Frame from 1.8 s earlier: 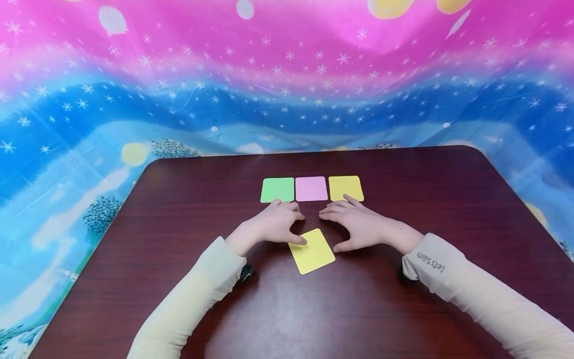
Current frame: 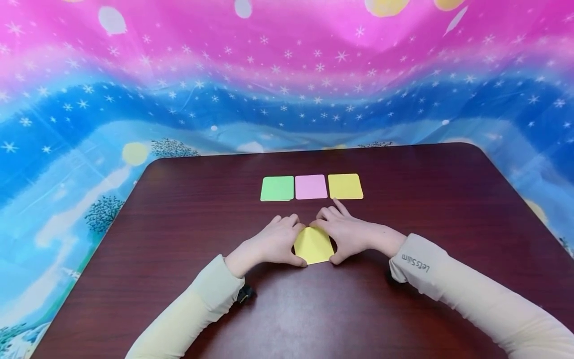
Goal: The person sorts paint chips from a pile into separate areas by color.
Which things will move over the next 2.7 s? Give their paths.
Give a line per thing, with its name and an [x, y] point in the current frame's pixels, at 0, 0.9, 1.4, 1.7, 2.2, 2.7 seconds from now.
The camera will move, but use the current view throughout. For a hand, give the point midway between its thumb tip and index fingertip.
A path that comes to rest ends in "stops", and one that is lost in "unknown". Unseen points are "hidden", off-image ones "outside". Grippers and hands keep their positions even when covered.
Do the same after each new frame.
yellow paint chip: [313, 244] [326, 224] [337, 209] [341, 197] [344, 186] [345, 185]
left hand: [308, 248] [322, 226] [329, 211] [334, 200] [337, 190] [338, 189]
right hand: [323, 244] [336, 224] [347, 209] [352, 199] [356, 187] [357, 188]

